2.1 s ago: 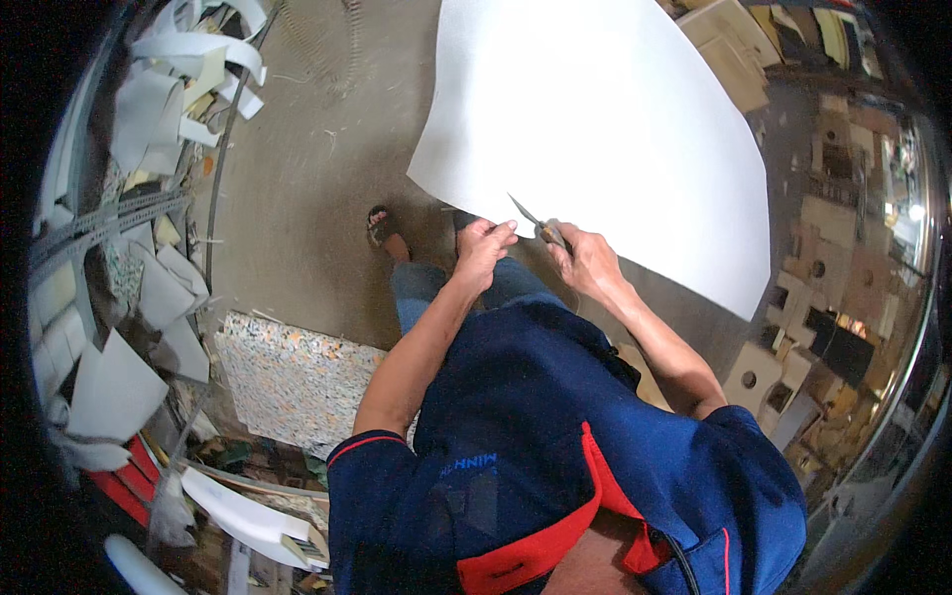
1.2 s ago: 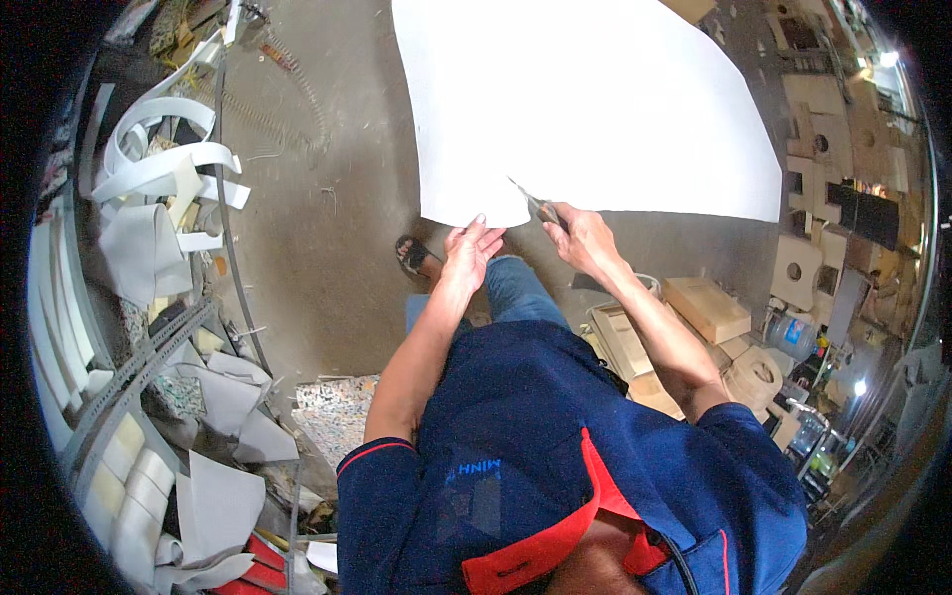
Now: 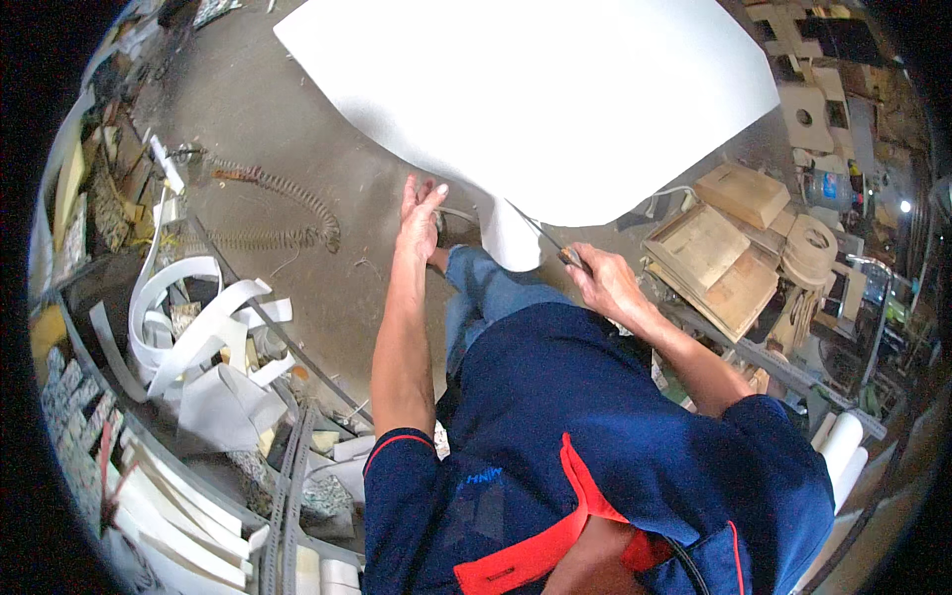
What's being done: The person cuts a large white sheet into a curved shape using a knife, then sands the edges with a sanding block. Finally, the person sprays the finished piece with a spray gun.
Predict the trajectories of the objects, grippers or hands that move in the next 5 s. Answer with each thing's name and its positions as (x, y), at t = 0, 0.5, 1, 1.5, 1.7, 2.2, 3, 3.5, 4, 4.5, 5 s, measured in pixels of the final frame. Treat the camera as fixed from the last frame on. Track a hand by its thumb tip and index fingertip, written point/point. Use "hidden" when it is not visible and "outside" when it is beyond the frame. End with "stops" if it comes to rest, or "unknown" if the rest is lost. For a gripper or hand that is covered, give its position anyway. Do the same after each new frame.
long-bladed knife: (550, 241) (532, 234) (509, 210) (490, 190) (477, 174) (430, 123) (432, 107) (411, 95) (393, 74) (362, 43) (362, 14)
large white sheet: (535, 92) (515, 104) (505, 93) (509, 92) (510, 83) (516, 74) (514, 40) (509, 38) (508, 28) (522, 36) (532, 27)
left hand: (441, 188)/(413, 177) (426, 210)/(425, 201) (420, 211)/(420, 203) (422, 217)/(423, 210) (420, 219)/(423, 213) (418, 227)/(421, 224) (360, 87)/(362, 92) (348, 108)/(350, 104) (340, 111)/(344, 109) (332, 125)/(338, 128) (318, 136)/(322, 141)
right hand: (569, 268)/(571, 253) (546, 257)/(547, 239) (525, 235)/(526, 221) (514, 217)/(514, 203) (496, 201)/(497, 189) (449, 149)/(454, 135) (455, 137)/(465, 127) (429, 120)/(437, 111) (409, 96)/(421, 89) (374, 58)/(387, 55) (371, 18)/(387, 27)

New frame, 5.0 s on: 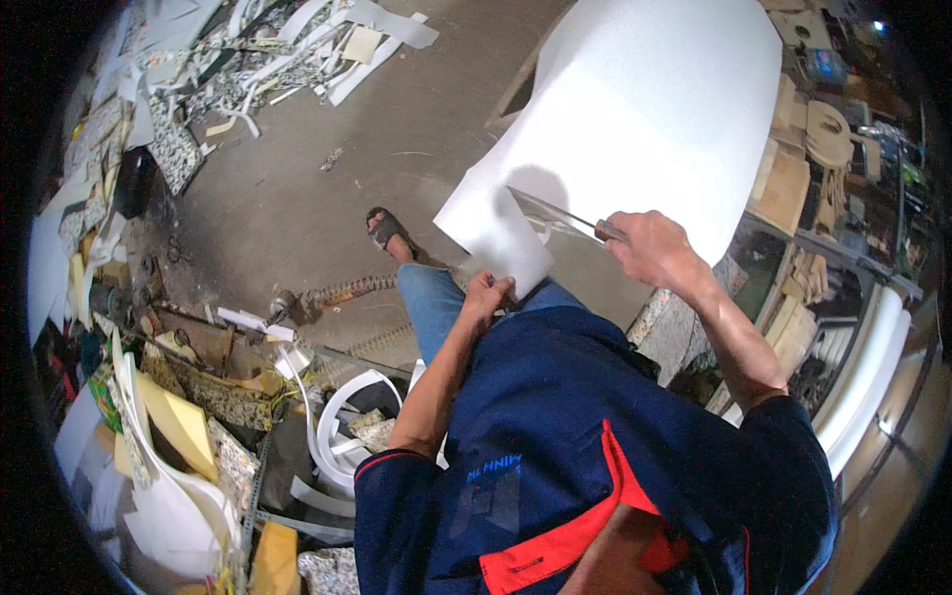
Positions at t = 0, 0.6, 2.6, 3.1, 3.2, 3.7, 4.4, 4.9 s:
long-bladed knife: (573, 217) (561, 222) (480, 225) (503, 179) (509, 170) (540, 120) (542, 121) (545, 101)
large white sheet: (640, 122) (641, 127) (588, 124) (602, 113) (607, 107) (622, 104) (635, 99) (619, 118)
left hand: (513, 279)/(511, 277) (486, 281)/(488, 273) (407, 182)/(413, 166) (407, 184)/(413, 167) (407, 181)/(414, 164) (400, 175)/(406, 160) (386, 151)/(392, 139) (353, 119)/(361, 114)
right hand: (613, 244)/(610, 233) (607, 261)/(615, 254) (459, 254)/(469, 257) (483, 208)/(490, 210) (489, 199)/(497, 202) (516, 147)/(521, 157) (521, 157)/(525, 164) (533, 117)/(536, 126)

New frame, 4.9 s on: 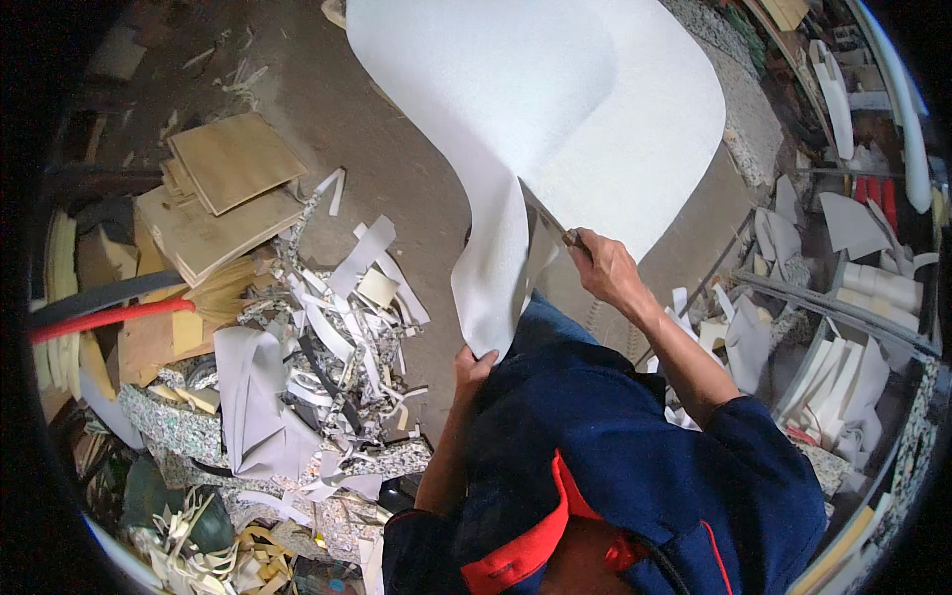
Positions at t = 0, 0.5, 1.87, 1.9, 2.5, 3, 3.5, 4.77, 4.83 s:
long-bladed knife: (556, 225) (546, 213) outside outside outside outside outside outside outside
large white sheet: (543, 101) (543, 90) outside outside outside stops
left hand: (494, 351)/(487, 339) (471, 340)/(462, 327) outside outside outside stops
right hand: (574, 249)/(577, 241) (559, 233)/(571, 237) (462, 22)/(474, 29) (457, 11)/(468, 18) outside outside outside outside outside

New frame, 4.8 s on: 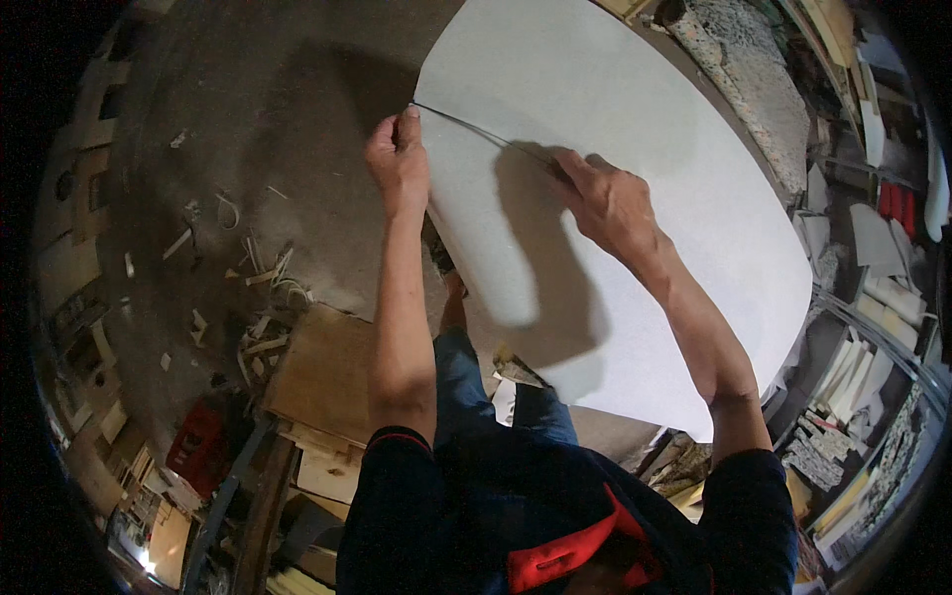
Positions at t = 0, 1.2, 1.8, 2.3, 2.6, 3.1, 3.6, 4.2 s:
long-bladed knife: (503, 141) (624, 203) (653, 229) (655, 232) (671, 241) (691, 258) (709, 277) (724, 294)
large white sheet: (610, 223) (629, 233) (649, 247) (669, 269) (671, 272) (698, 291) stops
left hand: (411, 108)/(417, 119) (452, 187)/(425, 170) (450, 214)/(403, 185) (436, 229)/(402, 196) (445, 241)/(400, 209) (456, 268)/(412, 233) (411, 268)/(375, 244) (383, 285)/(338, 256)
right hand: (562, 181)/(564, 158) (654, 236)/(658, 221) (679, 261)/(684, 246) (679, 256)/(682, 244) (693, 265)/(696, 254) (712, 285)/(714, 275) (726, 301)/(730, 292) (739, 316)/(741, 307)

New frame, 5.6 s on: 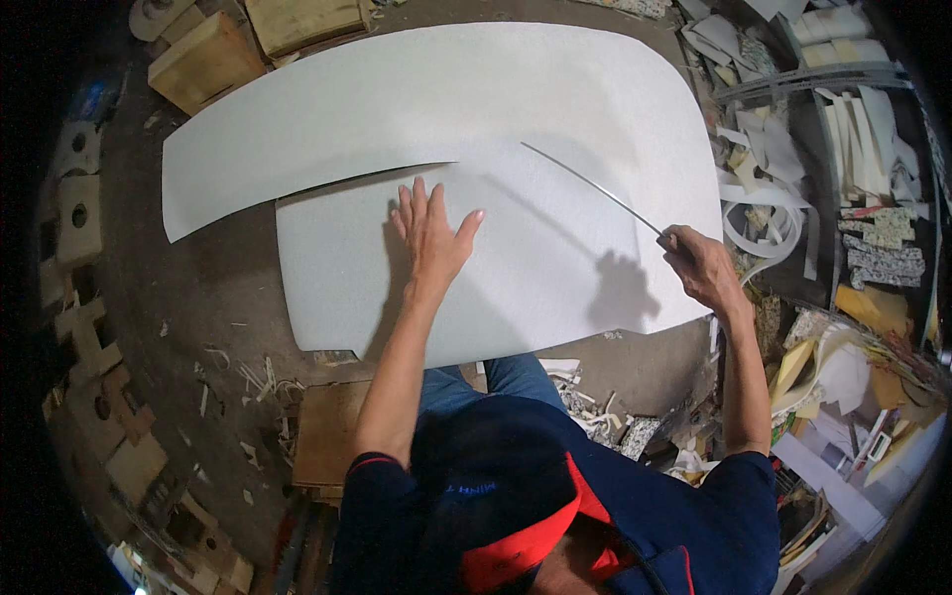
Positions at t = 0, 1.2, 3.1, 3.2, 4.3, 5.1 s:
long-bladed knife: (613, 198) (535, 153) (611, 185) (622, 190) (636, 227) (630, 253)
large white sheet: (461, 176) (495, 191) (515, 182) (516, 182) (531, 194) (527, 195)
left hand: (467, 216)/(428, 189) (459, 191)/(441, 192) (441, 211)/(426, 213) (441, 212)/(426, 214) (439, 208)/(423, 204) (430, 200)/(412, 199)
right hand: (671, 252)/(669, 232) (583, 158)/(585, 147) (648, 202)/(650, 194) (663, 212)/(664, 203) (666, 266)/(669, 259) (649, 299)/(650, 291)

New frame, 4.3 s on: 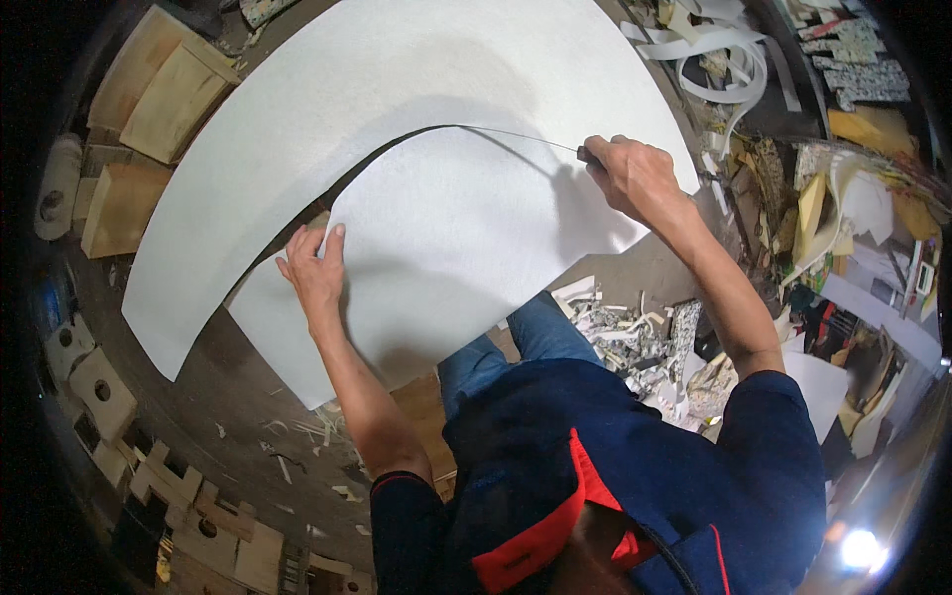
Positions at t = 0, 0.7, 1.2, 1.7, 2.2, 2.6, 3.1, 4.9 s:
long-bladed knife: (543, 141) (552, 170) (571, 185) (578, 204) (584, 220) (586, 227) (592, 238) (596, 263)
large white sheet: (424, 161) (424, 162) (438, 155) (448, 155) (456, 154) (455, 158) (463, 168) (471, 213)
left hand: (340, 229)/(329, 231) (331, 225)/(320, 231) (327, 216)/(313, 229) (324, 218)/(315, 230) (320, 221)/(310, 243) (317, 225)/(302, 253) (311, 229)/(298, 258) (314, 289)/(300, 311)
right hand: (598, 169)/(599, 158) (597, 211)/(595, 201) (603, 225)/(607, 215) (603, 249)/(606, 237) (605, 262)/(607, 251) (602, 272)/(608, 261) (606, 281)/(611, 272) (605, 298)/(612, 288)

